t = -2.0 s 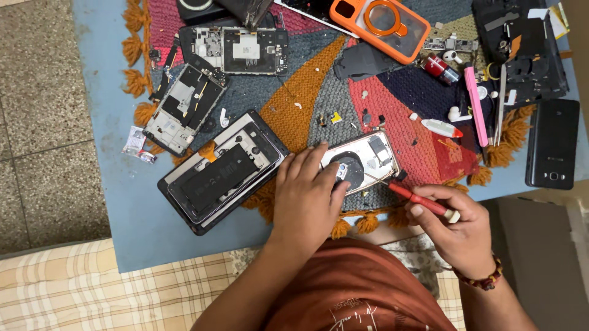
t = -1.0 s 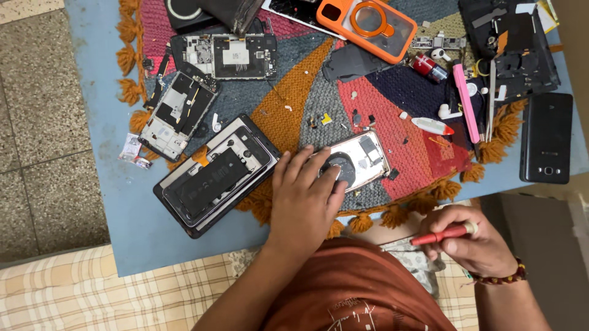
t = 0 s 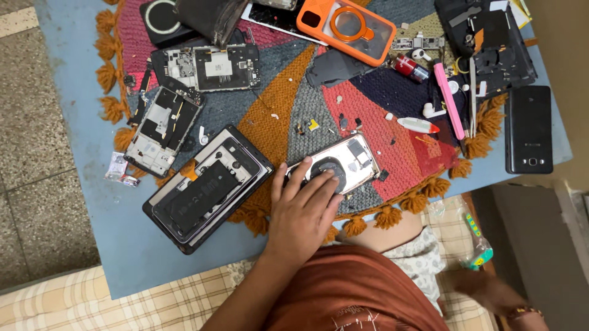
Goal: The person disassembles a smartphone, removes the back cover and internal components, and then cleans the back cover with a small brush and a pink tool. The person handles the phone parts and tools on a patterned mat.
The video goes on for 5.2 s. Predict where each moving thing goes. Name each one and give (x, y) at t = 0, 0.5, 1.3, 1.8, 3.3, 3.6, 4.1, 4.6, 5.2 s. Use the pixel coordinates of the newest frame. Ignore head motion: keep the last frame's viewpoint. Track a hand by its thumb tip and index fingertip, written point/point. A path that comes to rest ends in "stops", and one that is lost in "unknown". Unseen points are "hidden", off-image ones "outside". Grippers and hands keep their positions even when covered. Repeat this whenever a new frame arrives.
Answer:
left hand: (340, 199)/(334, 182) (340, 202)/(335, 183) (339, 200)/(336, 181) (337, 198)/(334, 180) (341, 197)/(337, 179) (340, 196)/(337, 179) (342, 199)/(338, 181) (342, 206)/(337, 188) (330, 210)/(324, 194)
right hand: (451, 281)/(442, 265) (400, 162)/(399, 159) (389, 142)/(390, 141) (390, 141)/(391, 140) (384, 143)/(385, 142) (383, 144)/(384, 142) (384, 151)/(385, 151) (433, 277)/(415, 258) (450, 119)/(470, 107)

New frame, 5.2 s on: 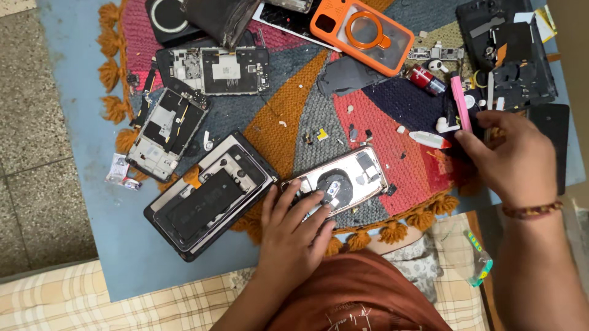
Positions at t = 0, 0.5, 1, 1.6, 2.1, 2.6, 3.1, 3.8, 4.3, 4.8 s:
pink utility knife: (462, 109) (494, 103) (403, 164) (349, 173) (366, 168) (381, 151) (362, 175) (403, 163) (396, 166) (400, 169)
round black charging coil: (334, 188) (334, 188) (334, 188) (334, 188) (340, 192) (341, 188) (340, 188) (340, 192) (345, 192) (349, 195)
small silver metal bracket: (332, 190) (332, 190) (332, 190) (332, 190) (347, 194) (349, 198) (356, 188) (364, 175) (369, 172) (373, 169)
left hand: (331, 225)/(327, 208) (320, 224)/(318, 211) (322, 213)/(316, 190) (322, 210)/(320, 188) (323, 208)/(319, 187) (328, 195)/(325, 173) (325, 186)/(320, 163) (332, 213)/(335, 205) stops
right hand: (460, 134)/(483, 123) (484, 130)/(492, 121) (396, 190)/(392, 180) (344, 203)/(347, 169) (355, 198)/(358, 184) (365, 173)/(363, 168) (346, 203)/(358, 177) (381, 178)/(385, 166) (367, 195)/(362, 176) (377, 195)/(365, 188)

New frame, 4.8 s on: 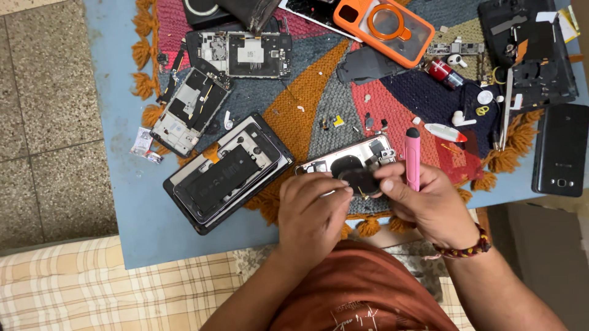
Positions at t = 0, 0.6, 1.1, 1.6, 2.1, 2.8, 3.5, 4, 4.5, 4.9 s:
pink utility knife: (413, 160) (405, 186) (403, 195) (402, 193) (404, 196) (396, 195) (411, 182) (410, 176) (396, 182) (396, 176)
round black charging coil: (361, 182) (360, 206) (362, 207) (364, 197) (364, 198) (361, 198) (359, 201) (359, 204) (348, 195) (350, 195)
left hand: (348, 196)/(348, 190) (353, 202)/(344, 183) (357, 205)/(352, 187) (368, 217)/(359, 186) (369, 220)/(358, 187) (365, 213)/(363, 189) (356, 210)/(356, 185) (356, 210)/(356, 185) (356, 202)/(356, 186) (355, 202)/(358, 185)
right hand: (389, 183)/(378, 177) (374, 206)/(381, 184) (375, 203)/(376, 186) (376, 194)/(376, 180) (375, 195)/(376, 185) (374, 195)/(382, 185) (378, 196)/(379, 191) (381, 200)/(382, 198) (370, 203)/(372, 194) (371, 197)/(374, 198)

